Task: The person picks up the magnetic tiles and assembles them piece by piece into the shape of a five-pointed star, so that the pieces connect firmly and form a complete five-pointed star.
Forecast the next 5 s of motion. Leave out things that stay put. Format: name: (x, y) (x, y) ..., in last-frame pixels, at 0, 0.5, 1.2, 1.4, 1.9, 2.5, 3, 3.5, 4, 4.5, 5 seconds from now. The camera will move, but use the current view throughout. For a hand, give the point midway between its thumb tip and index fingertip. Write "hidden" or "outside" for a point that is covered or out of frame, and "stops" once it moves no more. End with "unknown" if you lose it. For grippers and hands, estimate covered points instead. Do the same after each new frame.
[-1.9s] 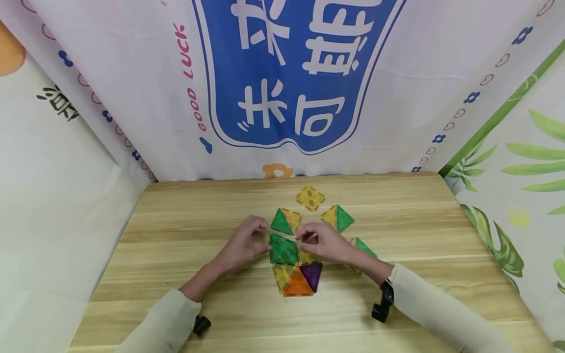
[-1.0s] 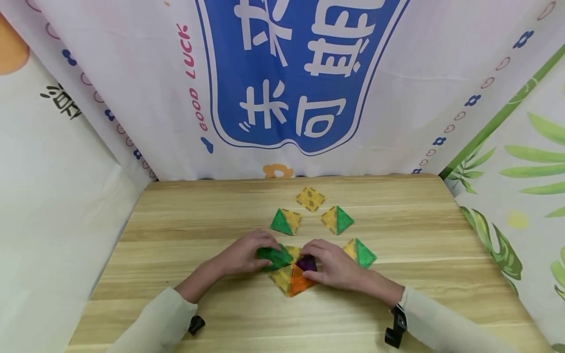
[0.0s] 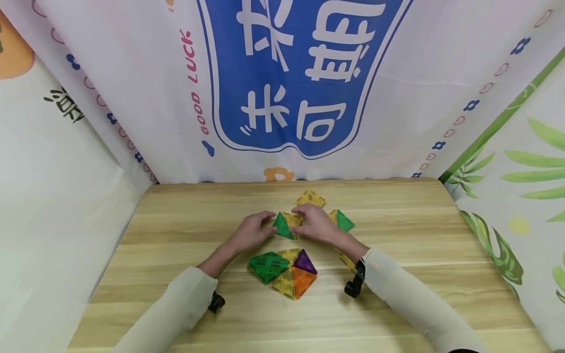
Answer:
green and yellow triangle tile pair: (287, 226) (288, 225) (289, 227) (290, 228) (290, 232) (289, 243) (288, 247) (288, 249) (287, 255) (274, 254) (270, 259)
left hand: (269, 221) (273, 224) (273, 224) (275, 224) (273, 226) (272, 237) (272, 240) (275, 235) (284, 251) (271, 251) (268, 259)
right hand: (283, 220) (282, 224) (282, 225) (283, 226) (285, 229) (285, 239) (286, 242) (289, 253) (288, 275) (288, 265) (293, 259)

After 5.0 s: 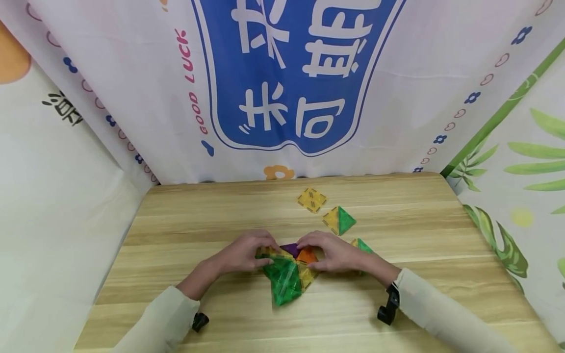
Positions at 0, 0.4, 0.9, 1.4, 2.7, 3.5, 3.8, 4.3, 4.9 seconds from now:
yellow triangle tile pair: (312, 200) (312, 200) (311, 200) (310, 201) (295, 211) (291, 223) (291, 229) (293, 237) (290, 241)
left hand: (269, 257) (273, 230) (276, 204) (280, 203) (279, 210) (276, 219) (276, 225) (277, 233) (275, 237)
right hand: (294, 257) (297, 238) (309, 202) (306, 202) (290, 213) (288, 220) (289, 227) (290, 235) (289, 238)

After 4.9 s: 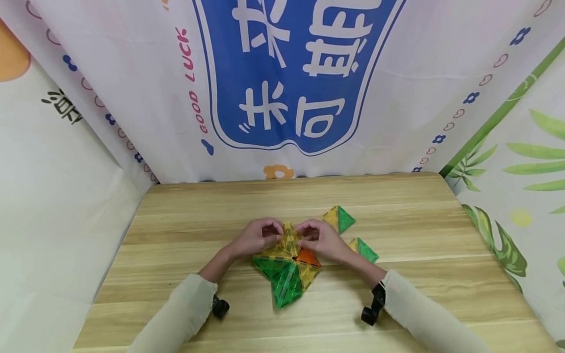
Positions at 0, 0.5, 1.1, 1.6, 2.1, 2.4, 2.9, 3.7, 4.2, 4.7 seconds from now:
magnetic tile star assembly: (291, 267) (291, 267) (288, 259) (287, 252) (281, 251) stops
yellow triangle tile pair: (290, 240) (290, 243) (274, 243) (266, 240) (263, 241) stops
left hand: (275, 236) (284, 238) (269, 239) (261, 241) (291, 230) (316, 234) (332, 244) (340, 254) (343, 251) (340, 254)
right hand: (288, 237) (285, 260) (286, 253) (283, 239) (314, 234) (334, 236) (354, 247) (351, 257) (351, 254) (352, 262)

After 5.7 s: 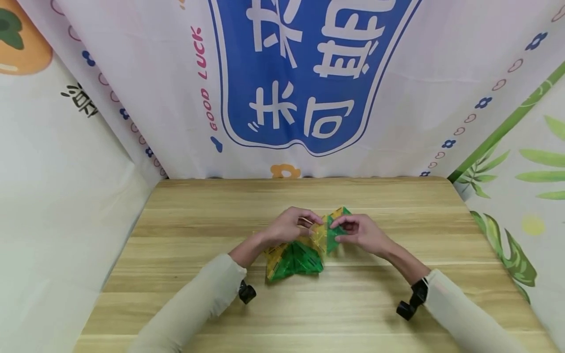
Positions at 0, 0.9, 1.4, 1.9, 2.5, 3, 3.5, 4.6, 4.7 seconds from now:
magnetic tile star assembly: (290, 252) (290, 252) (290, 252) (290, 252) (289, 245) (287, 243) stops
green and yellow triangle tile pair: (279, 263) (279, 263) (279, 263) (279, 263) (279, 262) (296, 260) (297, 251) stops
yellow triangle tile pair: (267, 240) (267, 240) (267, 240) (267, 240) (268, 240) (268, 253) stops
green and yellow triangle tile pair: (326, 236) (289, 219) (289, 220) (287, 222) (289, 224) (276, 227) (268, 225) (263, 223) (263, 223)
left hand: (310, 229) (273, 213) (272, 218) (273, 214) (283, 222) (270, 226) (263, 225) (319, 211) (319, 211)
right hand: (325, 234) (288, 217) (287, 220) (292, 225) (299, 257) (304, 241) (300, 226) (338, 220) (337, 220)

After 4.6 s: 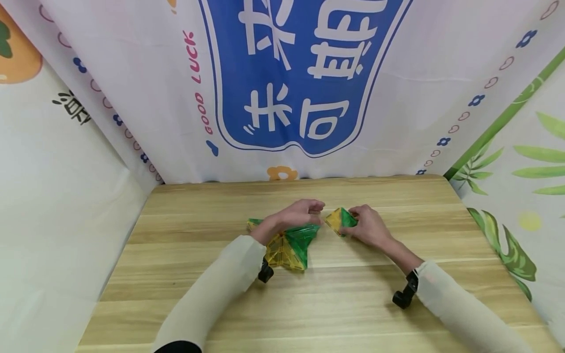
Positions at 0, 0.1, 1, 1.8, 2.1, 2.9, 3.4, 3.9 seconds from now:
green and yellow triangle tile pair: (342, 221) (341, 221) (335, 220) (335, 222) (336, 219) (298, 209) (286, 214) (284, 216)
left hand: (316, 213) (316, 213) (317, 209) (318, 216) (318, 211) (283, 202) (271, 204) (268, 207)
right hand: (336, 221) (335, 221) (328, 220) (327, 222) (330, 212) (296, 204) (284, 207) (282, 211)

